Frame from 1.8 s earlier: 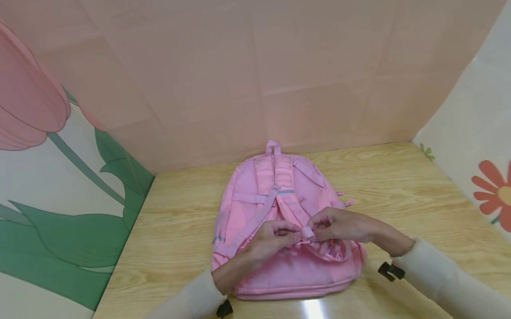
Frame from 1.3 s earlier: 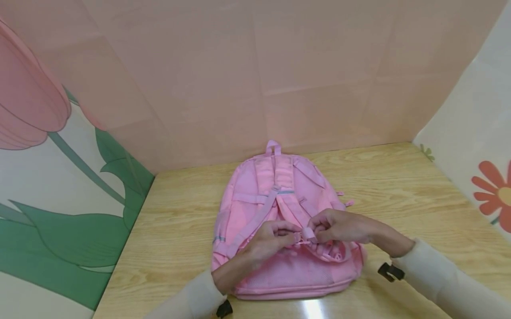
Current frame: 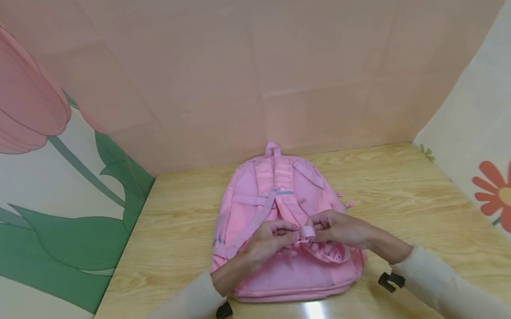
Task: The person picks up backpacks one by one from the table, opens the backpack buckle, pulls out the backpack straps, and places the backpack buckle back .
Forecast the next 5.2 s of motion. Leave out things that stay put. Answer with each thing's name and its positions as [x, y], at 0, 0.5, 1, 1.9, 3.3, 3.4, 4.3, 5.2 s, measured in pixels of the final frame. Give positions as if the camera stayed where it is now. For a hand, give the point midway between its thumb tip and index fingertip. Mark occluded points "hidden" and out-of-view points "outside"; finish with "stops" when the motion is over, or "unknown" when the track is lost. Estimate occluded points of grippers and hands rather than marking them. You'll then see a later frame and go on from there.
pink backpack strap with buckle: [307, 234] [306, 236] [306, 237] [307, 238] [303, 243] [304, 243] [310, 248] [306, 245]
left hand: [309, 234] [310, 235] [309, 237] [310, 237] [310, 238] [310, 239] [314, 244] [310, 237]
right hand: [319, 239] [320, 239] [318, 240] [317, 240] [319, 241] [319, 241] [329, 249] [323, 242]

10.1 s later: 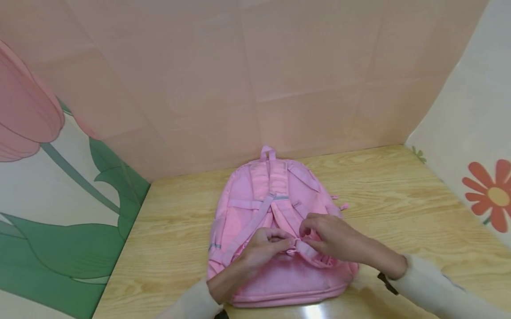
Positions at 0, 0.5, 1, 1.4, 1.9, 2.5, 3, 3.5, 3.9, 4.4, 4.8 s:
left hand: [303, 243] [302, 241] [301, 241] [301, 241] [300, 241] [298, 242] [297, 242] [295, 243] stops
right hand: [313, 241] [309, 242] [311, 243] [312, 243] [314, 240] [320, 240] [321, 240] [322, 240] [326, 239] [330, 237] [333, 236]

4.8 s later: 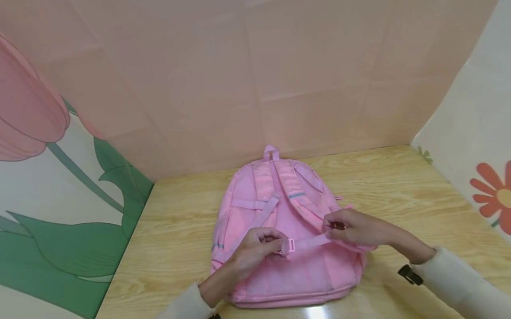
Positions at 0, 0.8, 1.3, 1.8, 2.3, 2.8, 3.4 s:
pink backpack strap with buckle: [304, 244] [304, 243] [304, 241] [303, 240] [296, 236] stops
right hand: [338, 238] [343, 237] [341, 237] [328, 240] [320, 242] [316, 242] [316, 243]

